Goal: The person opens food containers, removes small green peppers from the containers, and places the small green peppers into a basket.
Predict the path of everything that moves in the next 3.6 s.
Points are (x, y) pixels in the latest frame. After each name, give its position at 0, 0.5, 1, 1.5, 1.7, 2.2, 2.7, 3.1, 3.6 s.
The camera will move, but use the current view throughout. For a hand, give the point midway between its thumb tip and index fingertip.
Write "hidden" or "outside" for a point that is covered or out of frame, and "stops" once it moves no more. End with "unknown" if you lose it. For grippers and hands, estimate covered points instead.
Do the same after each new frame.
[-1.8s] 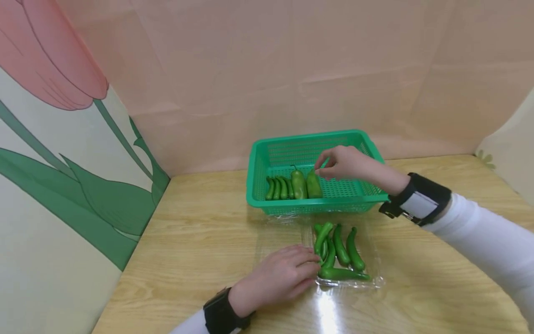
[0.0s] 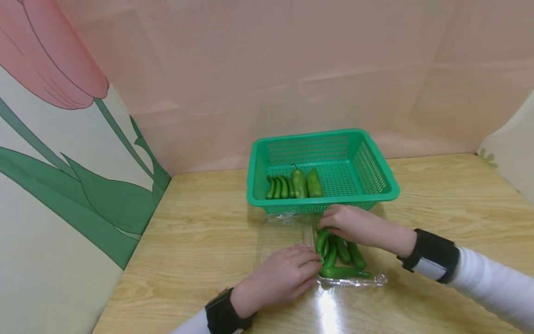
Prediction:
slender curved light green pepper: (322, 238) (323, 239) (325, 239) (326, 238) (328, 237) (328, 226) (330, 205) (330, 179) (330, 156)
right hand: (337, 232) (339, 236) (341, 237) (344, 234) (346, 232) (350, 226) (350, 207) (349, 182) (349, 160)

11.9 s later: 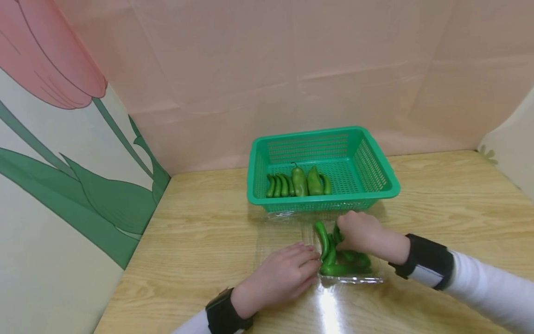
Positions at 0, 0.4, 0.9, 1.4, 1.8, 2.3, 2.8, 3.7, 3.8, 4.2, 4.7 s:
long curved dark green pepper: (338, 236) (338, 238) (336, 239) (336, 236) (336, 230) (341, 224) (341, 220) (352, 209) (354, 206) (351, 187) (342, 166)
short dark green pepper: (355, 257) (357, 262) (357, 263) (357, 258) (358, 253) (356, 247) (350, 239) (357, 238) (355, 236) (351, 219) (346, 205)
right hand: (355, 245) (356, 251) (353, 251) (355, 243) (356, 239) (360, 230) (358, 225) (368, 213) (369, 210) (366, 191) (357, 169)

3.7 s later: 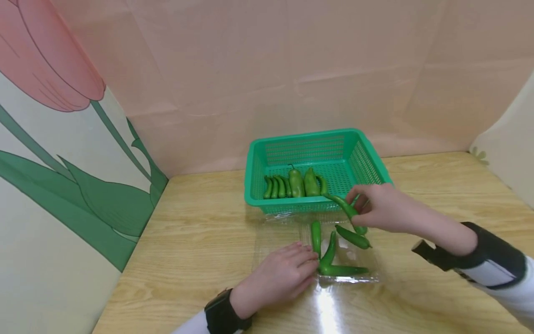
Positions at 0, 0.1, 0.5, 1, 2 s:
long curved dark green pepper: (348, 209) (350, 206) (346, 187) (338, 167) (328, 145)
short dark green pepper: (353, 238) (351, 236) (347, 219) (342, 205) (329, 175)
right hand: (363, 213) (364, 209) (361, 191) (352, 169) (343, 145)

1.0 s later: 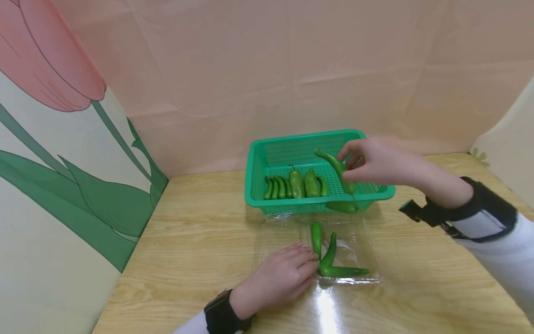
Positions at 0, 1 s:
long curved dark green pepper: (339, 168) (329, 146)
short dark green pepper: (342, 206) (330, 176)
right hand: (353, 170) (344, 146)

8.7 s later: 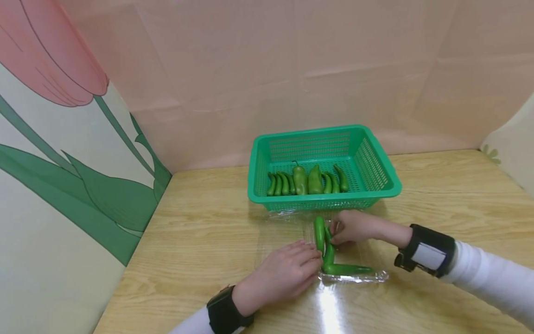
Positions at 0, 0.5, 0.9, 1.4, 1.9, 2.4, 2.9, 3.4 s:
thick tapered green pepper: (330, 249) (329, 249) (330, 247) (330, 243) (336, 235) (341, 219) (343, 194) (340, 171)
right hand: (346, 241) (348, 244) (346, 239) (345, 233) (349, 221) (355, 203) (355, 179) (352, 159)

